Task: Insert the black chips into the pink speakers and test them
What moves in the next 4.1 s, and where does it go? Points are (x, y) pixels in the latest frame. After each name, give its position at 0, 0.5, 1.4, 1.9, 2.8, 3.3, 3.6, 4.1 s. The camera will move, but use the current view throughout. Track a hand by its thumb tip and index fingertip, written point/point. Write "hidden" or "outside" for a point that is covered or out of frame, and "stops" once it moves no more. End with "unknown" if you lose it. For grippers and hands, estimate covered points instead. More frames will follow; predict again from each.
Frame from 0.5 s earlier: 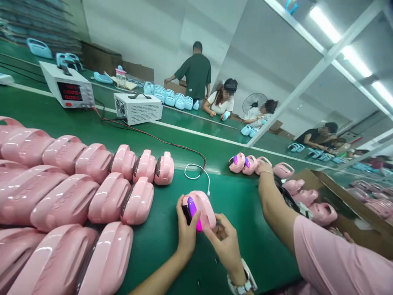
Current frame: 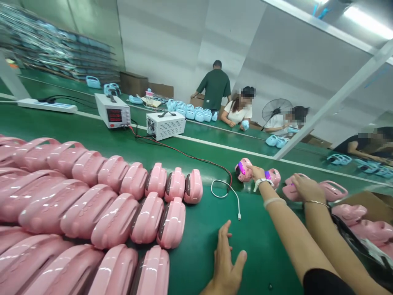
pink speaker: (244, 203) (264, 175) stops
pink speaker: (172, 223) (175, 226) (236, 244) outside outside (234, 290) stops

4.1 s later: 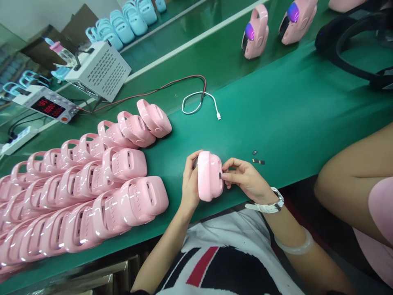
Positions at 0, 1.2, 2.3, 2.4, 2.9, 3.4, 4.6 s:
pink speaker: (209, 175) (209, 175) (45, 279) (37, 269) (231, 111) (243, 114) (241, 115)
pink speaker: (145, 200) (145, 200) (132, 203) (131, 202) (196, 178) (202, 177) (200, 177)
small black chip: (255, 161) (255, 161) (255, 161) (255, 161) (255, 161) (215, 178) (218, 176)
left hand: (200, 164)/(202, 154) (204, 165)/(203, 154) outside/(6, 279) outside/(6, 279) (230, 101)/(221, 91) (244, 105)/(244, 100) (195, 167)/(199, 153)
right hand: (220, 178)/(224, 171) (222, 177)/(227, 173) (98, 271)/(123, 247) (103, 259)/(128, 239) (180, 220)/(192, 214) (212, 180)/(216, 180) (208, 176)/(214, 176)

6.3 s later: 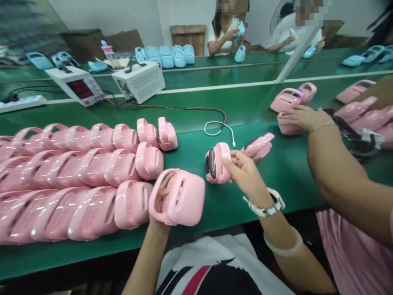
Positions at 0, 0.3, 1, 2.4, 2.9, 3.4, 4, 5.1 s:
pink speaker: (177, 197) (177, 163) hidden (230, 143) stops
pink speaker: (219, 163) (223, 175) (226, 174) stops
left hand: (173, 186)/(175, 173) (172, 155)/(171, 147) unknown
right hand: (217, 156)/(218, 158) (244, 179)/(238, 177) (245, 183)/(243, 187) (234, 183)/(236, 181) (234, 180)/(237, 180) (233, 181)/(241, 182) (237, 183)/(243, 183) (236, 181)/(242, 177)

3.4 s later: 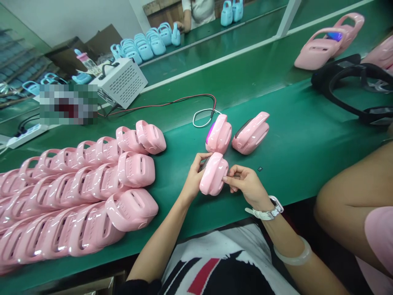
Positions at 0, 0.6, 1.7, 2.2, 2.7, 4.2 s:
pink speaker: (214, 174) (216, 175) (216, 174) (217, 175) (194, 159) (193, 161)
pink speaker: (131, 210) (131, 210) (131, 210) (120, 211) (229, 170) (230, 186)
small black chip: (260, 169) (260, 169) (260, 169) (260, 169) hidden (243, 188)
left hand: (214, 166)/(214, 157) (213, 165)/(215, 158) (213, 166)/(214, 157) (213, 165)/(214, 159) (188, 143)/(191, 143) (228, 196)/(230, 168)
right hand: (219, 180)/(232, 178) (225, 182)/(235, 179) (222, 181)/(232, 173) (111, 232)/(114, 226) (235, 178)/(242, 186) (246, 188)/(246, 194)

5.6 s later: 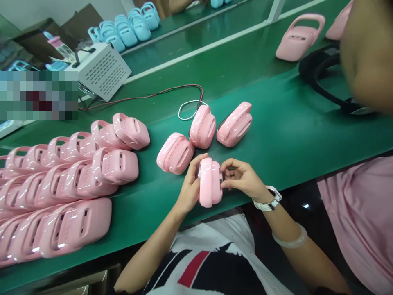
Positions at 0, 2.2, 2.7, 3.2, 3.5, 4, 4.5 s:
pink speaker: (209, 182) hidden hidden (216, 168) stops
pink speaker: (120, 166) (120, 166) (127, 177) (225, 232) (188, 199) (189, 199) (190, 206)
right hand: (218, 189)/(221, 175) (74, 185)/(85, 187) outside/(21, 214) (195, 239)/(214, 223) (158, 260)/(174, 246) (189, 214)/(198, 211) (180, 217)/(199, 211)

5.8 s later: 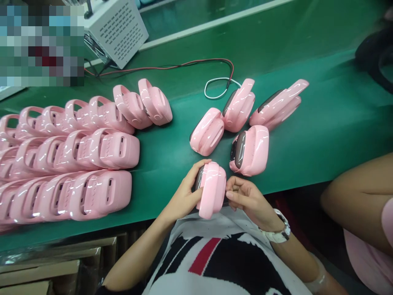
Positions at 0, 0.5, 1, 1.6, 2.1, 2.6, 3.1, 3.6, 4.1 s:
pink speaker: (250, 151) (250, 151) (244, 169) stops
pink speaker: (211, 188) hidden hidden (186, 176) stops
right hand: (225, 192)/(229, 193) (252, 179)/(269, 142) (237, 189)/(251, 153) (235, 191)/(254, 153) (234, 191)/(254, 152) (234, 193)/(255, 153) (260, 164)/(256, 147) (259, 167)/(256, 148) (261, 171)/(261, 165)

